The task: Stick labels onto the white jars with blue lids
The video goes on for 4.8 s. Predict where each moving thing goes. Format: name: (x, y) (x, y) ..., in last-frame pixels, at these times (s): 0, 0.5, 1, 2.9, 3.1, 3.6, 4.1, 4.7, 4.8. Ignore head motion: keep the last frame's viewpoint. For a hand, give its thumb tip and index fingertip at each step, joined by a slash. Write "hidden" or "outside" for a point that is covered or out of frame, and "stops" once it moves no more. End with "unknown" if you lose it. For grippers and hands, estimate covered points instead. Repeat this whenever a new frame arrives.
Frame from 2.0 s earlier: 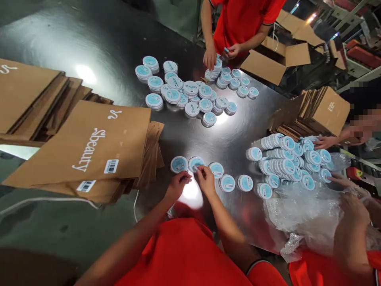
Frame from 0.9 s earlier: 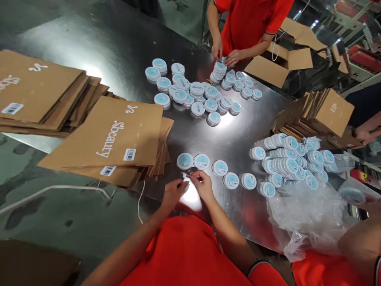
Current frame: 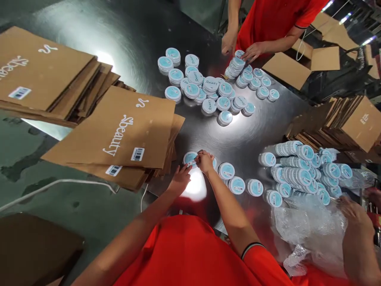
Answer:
white jar with blue lid: (190, 159) (190, 159) (191, 162) hidden (239, 174) stops
white jar with blue lid: hidden hidden (214, 162) hidden (253, 171) stops
white jar with blue lid: hidden hidden hidden (202, 133) (200, 133) (197, 145) (188, 167) (190, 171) (190, 171)
white jar with blue lid: hidden hidden hidden hidden (218, 137) (210, 156) (205, 175) stops
white jar with blue lid: hidden hidden hidden (225, 122) (224, 123) (225, 155) (220, 182) (222, 188) (222, 191)
left hand: (189, 179)/(191, 181) (188, 179)/(192, 180) (181, 191)/(179, 196) unknown
right hand: (197, 159)/(195, 160) (196, 158)/(199, 154) (189, 173)/(189, 160) (206, 138)/(207, 122) (212, 129)/(215, 119) (214, 150)/(219, 146) (213, 182)/(220, 175) (229, 193)/(232, 184) (231, 198)/(230, 190)

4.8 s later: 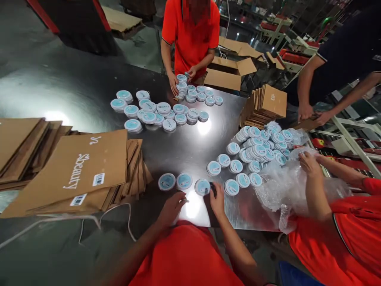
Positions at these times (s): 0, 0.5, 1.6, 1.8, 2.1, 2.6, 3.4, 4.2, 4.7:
strip of barcode labels: (185, 200) (181, 207) hidden hidden hidden hidden (180, 198) (178, 204) (182, 203)
left hand: (184, 200)/(186, 201) (181, 211)/(184, 208) (197, 206)/(198, 207) (197, 205)/(199, 206) (196, 205)/(198, 206) (196, 205)/(199, 208) (181, 203)/(181, 196) (175, 205)/(181, 201) (181, 208)/(184, 204)
right hand: (210, 189)/(209, 183) (182, 205)/(183, 204) unknown

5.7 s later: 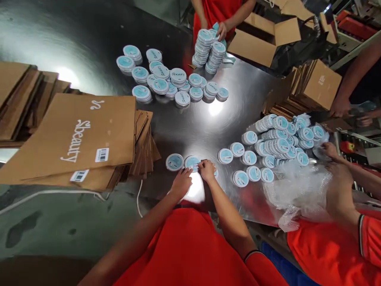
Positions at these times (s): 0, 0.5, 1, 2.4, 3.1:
left hand: (190, 181)/(191, 180) (190, 181)/(192, 181) (188, 177)/(191, 178) (170, 179)/(174, 180) (172, 180)/(176, 182)
right hand: (200, 164)/(199, 167) (199, 164)/(199, 165) (200, 161)/(200, 159) (183, 163)/(182, 166) (181, 166)/(180, 168)

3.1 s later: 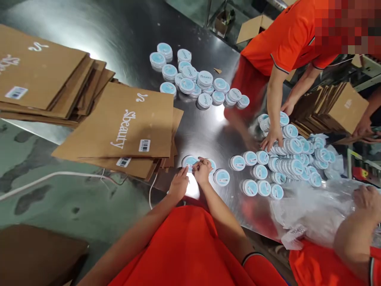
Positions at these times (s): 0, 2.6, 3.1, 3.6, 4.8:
white jar with blue lid: hidden (184, 99) (185, 100) (188, 145) (185, 180)
white jar with blue lid: hidden hidden hidden (198, 133) (193, 161)
white jar with blue lid: hidden (197, 90) (197, 93) (213, 129) (207, 150)
white jar with blue lid: hidden (214, 122) (215, 123) (215, 123) (209, 178)
white jar with blue lid: hidden (202, 109) (200, 115) (205, 157) (221, 193)
right hand: (195, 167)/(193, 168) (198, 114)/(198, 104) (184, 107)/(187, 93) (188, 153)/(189, 136) (235, 187)/(227, 186)

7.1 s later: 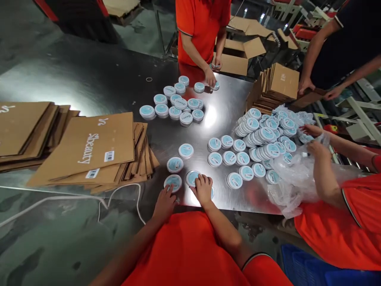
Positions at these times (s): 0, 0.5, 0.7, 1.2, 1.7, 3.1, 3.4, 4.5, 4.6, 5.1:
white jar with blue lid: (208, 191) (209, 188) (207, 181) stops
left hand: (174, 200)/(174, 202) (187, 201)/(191, 202) (188, 199)/(190, 201) (187, 198)/(193, 198) (192, 195)/(200, 192) (200, 201)/(201, 202) (199, 200)/(200, 201) (191, 197)/(196, 194) (188, 198)/(194, 196) (194, 195)/(192, 189)
right hand: (191, 185)/(194, 179) (206, 193)/(210, 183) (205, 185)/(210, 176) (194, 197)/(194, 193) (204, 196)/(205, 192) (213, 186)/(212, 190) (210, 184)/(210, 190) (203, 187)/(201, 188) (195, 192)/(195, 191) (194, 196)/(193, 192)

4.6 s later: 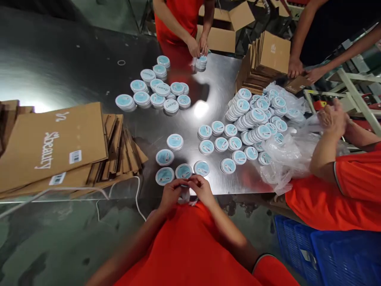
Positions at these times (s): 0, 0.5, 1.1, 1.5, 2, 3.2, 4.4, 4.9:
strip of barcode labels: (185, 191) (184, 191) (180, 188) hidden hidden (164, 192) (165, 189) hidden
left hand: (182, 188)/(188, 186) (187, 185)/(185, 179) (182, 189)/(182, 192) (183, 190)/(186, 190) (183, 190)/(186, 191) (160, 188)/(162, 188) (163, 191)/(165, 193) (167, 192)/(170, 192)
right hand: (188, 182)/(188, 181) (187, 186)/(186, 182) (195, 173)/(195, 176) (189, 170)/(189, 173) (188, 170)/(190, 171) (167, 182)/(163, 183) (175, 170)/(176, 172) (174, 173)/(174, 175)

